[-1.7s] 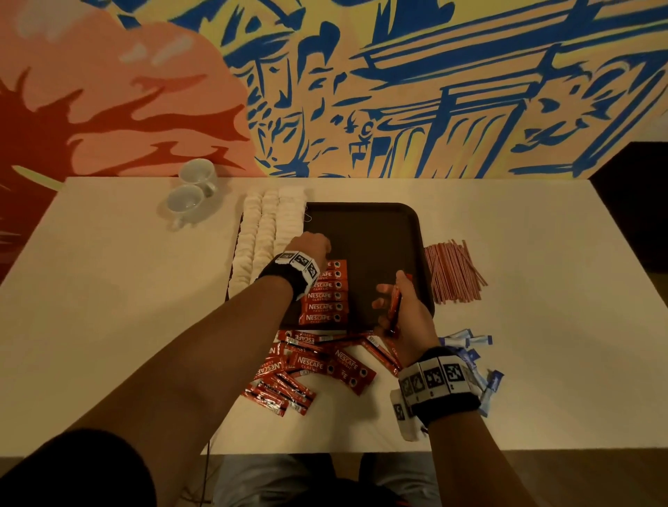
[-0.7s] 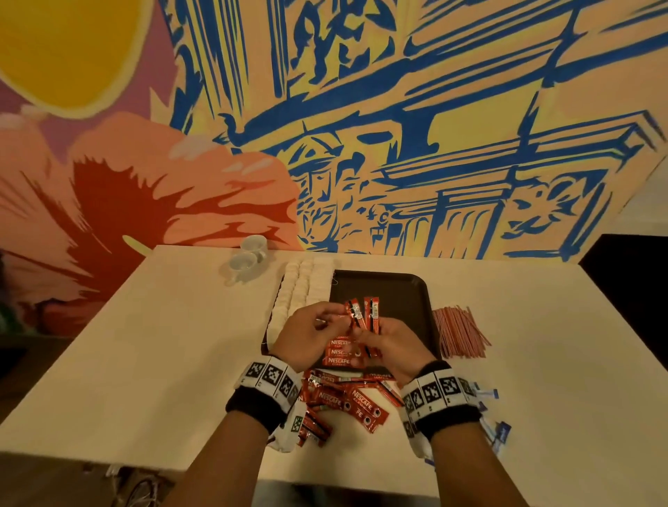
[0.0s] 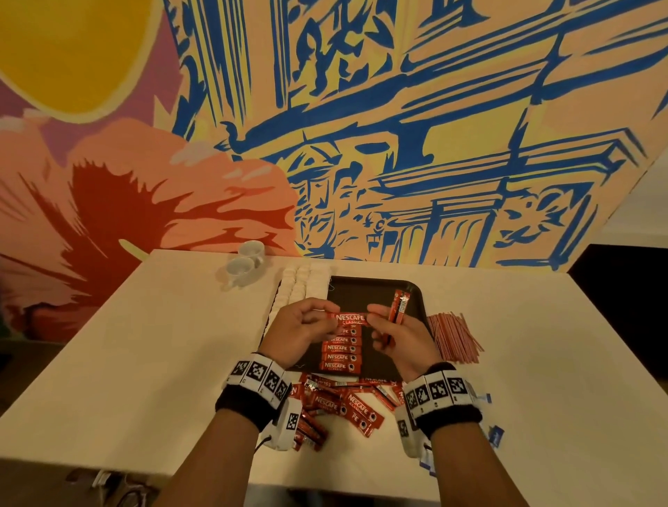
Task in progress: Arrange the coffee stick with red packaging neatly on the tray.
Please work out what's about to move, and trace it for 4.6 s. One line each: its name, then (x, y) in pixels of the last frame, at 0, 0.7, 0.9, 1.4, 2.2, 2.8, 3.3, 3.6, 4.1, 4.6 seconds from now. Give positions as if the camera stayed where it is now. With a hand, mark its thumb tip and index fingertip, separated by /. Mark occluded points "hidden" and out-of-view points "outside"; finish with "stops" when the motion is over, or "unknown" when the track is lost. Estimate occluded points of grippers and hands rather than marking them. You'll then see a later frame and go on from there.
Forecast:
red Nescafe coffee stick: (351, 318) (354, 319) (337, 307) (323, 299) (347, 289) (349, 305) (348, 307) stops
red Nescafe coffee stick: (398, 307) (390, 305) (375, 314) (371, 307) (355, 308) (347, 315) stops
left hand: (335, 324)/(337, 312) (343, 318)/(351, 311) (323, 311)/(331, 306) (313, 302)/(319, 298) (339, 289)/(344, 288) (345, 296)/(346, 297) (343, 296)/(343, 297) (347, 288)/(344, 287) (342, 343)/(344, 340) (360, 392)/(354, 384)
right hand: (371, 317)/(369, 308) (370, 308)/(366, 309) (382, 311)/(373, 312) (382, 316)/(380, 304) (365, 311)/(365, 305) (356, 314)/(365, 309) (352, 314)/(359, 314) (359, 290)/(362, 294) (380, 351)/(385, 356) (383, 408)/(405, 392)

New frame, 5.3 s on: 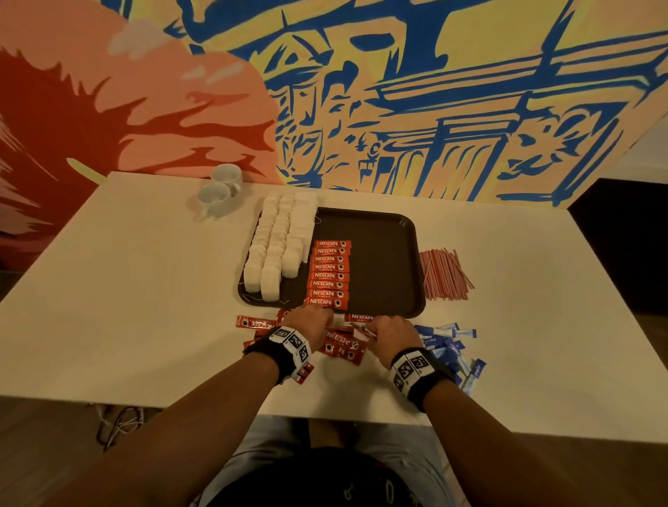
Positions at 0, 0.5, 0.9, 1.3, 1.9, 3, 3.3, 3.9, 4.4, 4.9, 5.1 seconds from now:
red Nescafe coffee stick: hidden hidden hidden hidden hidden (268, 341) (259, 339) (286, 299) (325, 253) (334, 245) (341, 243)
bunch of red coffee sticks: (366, 332) (399, 306) (381, 294) (408, 314) (403, 316) (322, 329) (320, 330) (357, 306) (364, 261) (386, 239) (392, 234)
left hand: (330, 330)/(331, 322) (331, 299)/(337, 292) (367, 292)/(371, 282) (364, 315)/(368, 310) (355, 334)/(357, 328) (246, 310)/(255, 330) (261, 339)/(260, 333) (282, 313)/(284, 302) (314, 269)/(310, 262) (318, 254)/(320, 246) (322, 250)/(326, 241)
right hand: (363, 334)/(370, 333) (398, 307)/(393, 298) (383, 271)/(363, 281) (402, 299)/(397, 301) (382, 319)/(385, 325) (313, 348)/(329, 336) (323, 355)/(337, 334) (344, 310)/(346, 312) (344, 264)/(340, 267) (346, 246)/(353, 246) (353, 243)/(362, 239)

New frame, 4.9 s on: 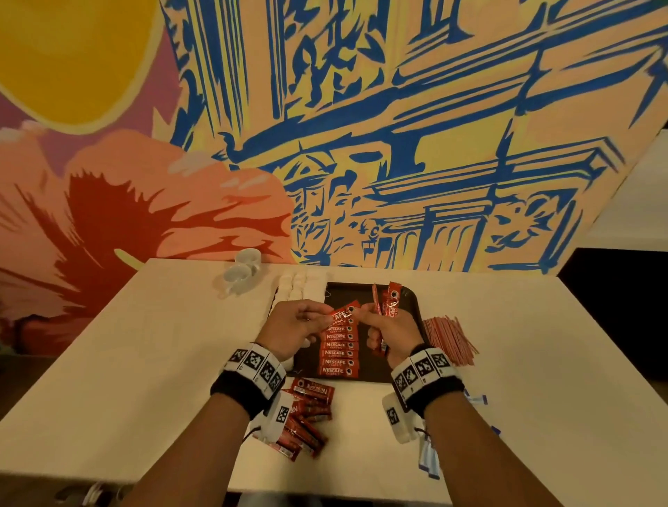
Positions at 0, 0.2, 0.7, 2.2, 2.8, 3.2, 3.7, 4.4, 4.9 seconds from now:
red Nescafe coffee stick: hidden hidden hidden hidden hidden (367, 290) (367, 287) (344, 294) (349, 305)
bunch of red coffee sticks: (387, 305) (393, 301) (400, 301) (401, 302) (380, 285) (391, 265) (398, 272) (380, 281) (379, 276)
left hand: (330, 320)/(331, 313) (333, 317)/(336, 309) (353, 312)/(352, 296) (342, 286)/(343, 281) (354, 293)/(357, 285) (358, 304)/(357, 285) (348, 289)/(350, 287) (328, 302)/(329, 302) (336, 305)/(338, 295)
right hand: (353, 313)/(359, 312) (359, 310)/(367, 306) (368, 305)/(377, 305) (382, 297)/(388, 314) (370, 265)/(357, 290) (382, 245)/(358, 266) (393, 257)/(372, 264) (346, 282)/(352, 295) (352, 287)/(364, 293)

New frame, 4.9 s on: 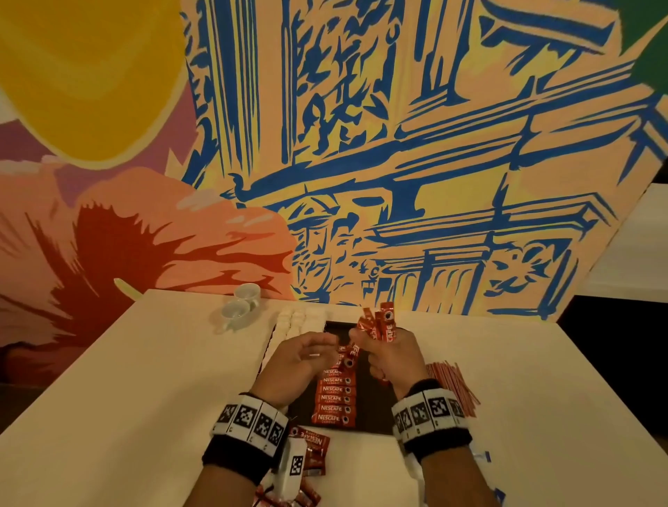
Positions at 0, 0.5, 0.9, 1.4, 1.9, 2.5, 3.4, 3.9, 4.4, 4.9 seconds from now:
red Nescafe coffee stick: (349, 351) (340, 337) (357, 338) (345, 306) (350, 327) (351, 331) stops
red Nescafe coffee stick: hidden hidden hidden hidden hidden hidden (364, 343) (350, 357) (340, 352) (349, 363)
bunch of red coffee sticks: (380, 324) (377, 339) (395, 331) (408, 331) (407, 339) (410, 346) (384, 354) (397, 356) (395, 344) (400, 352)
left hand: (336, 353)/(339, 341) (328, 330)/(325, 329) (359, 345)/(362, 320) (341, 317)/(338, 304) (342, 328)/(342, 325) (336, 327)/(341, 322) (346, 327)/(349, 330) (327, 342)/(329, 338) (325, 353)/(325, 336) (359, 367)/(360, 348)
right hand: (353, 334)/(364, 341) (347, 355)/(357, 357) (370, 339)/(376, 349) (394, 321)/(384, 339) (393, 331)/(385, 348) (395, 339)/(388, 355) (361, 351)/(359, 349) (375, 345)/(360, 370) (364, 352)/(367, 345) (372, 359)/(373, 356)

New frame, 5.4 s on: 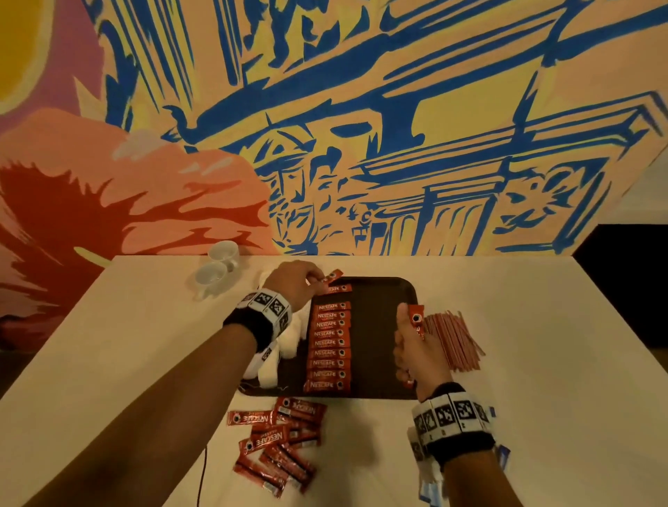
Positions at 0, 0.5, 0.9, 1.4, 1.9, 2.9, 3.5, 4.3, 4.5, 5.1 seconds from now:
red Nescafe coffee stick: (329, 279) (344, 286) (345, 287) (345, 285) (344, 287) (335, 287) stops
red Nescafe coffee stick: hidden hidden hidden hidden hidden (350, 340) (364, 344) (355, 328) (337, 293) (338, 301)
bunch of red coffee sticks: (416, 324) (406, 325) (403, 331) (403, 334) (404, 333) (393, 345) (407, 345) (417, 339) (417, 344) (412, 338)
left hand: (327, 285)/(322, 278) (332, 297)/(331, 292) (331, 298)/(332, 292) (332, 293)/(332, 284) (329, 290)/(332, 281) (356, 323)/(358, 333) (356, 354)/(360, 342) (346, 332)/(347, 320) (331, 297)/(327, 288) (320, 297)/(322, 295)
right hand: (398, 305)/(397, 341) (406, 301)/(396, 332) (403, 303)/(391, 335) (404, 306)/(390, 339) (408, 306)/(390, 340) (370, 337)/(365, 343) (368, 350)/(369, 348) (397, 319)/(387, 332) (408, 315)/(393, 331) (401, 314)/(388, 330)

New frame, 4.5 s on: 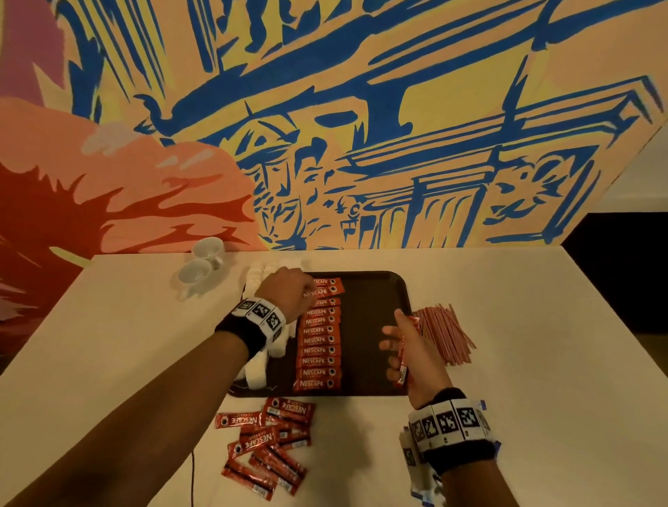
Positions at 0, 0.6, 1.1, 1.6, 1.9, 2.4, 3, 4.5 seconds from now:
red Nescafe coffee stick: hidden hidden hidden hidden hidden (341, 399) (312, 387) (314, 370)
bunch of red coffee sticks: (407, 341) (402, 334) (405, 339) (398, 344) (382, 346) (356, 389) (354, 404) (386, 387)
left hand: (319, 294)/(315, 285) (309, 294)/(311, 291) (312, 292)/(314, 291) (316, 281)/(318, 274) (314, 277)/(311, 272) (342, 398)/(339, 383) (302, 391)/(301, 383) (297, 382)/(299, 360)
right hand: (397, 311)/(382, 328) (391, 310)/(378, 326) (396, 316)/(382, 333) (396, 327)/(374, 332) (378, 330)/(363, 329) (350, 366)/(336, 365) (343, 351)/(332, 381) (369, 358)/(362, 369)

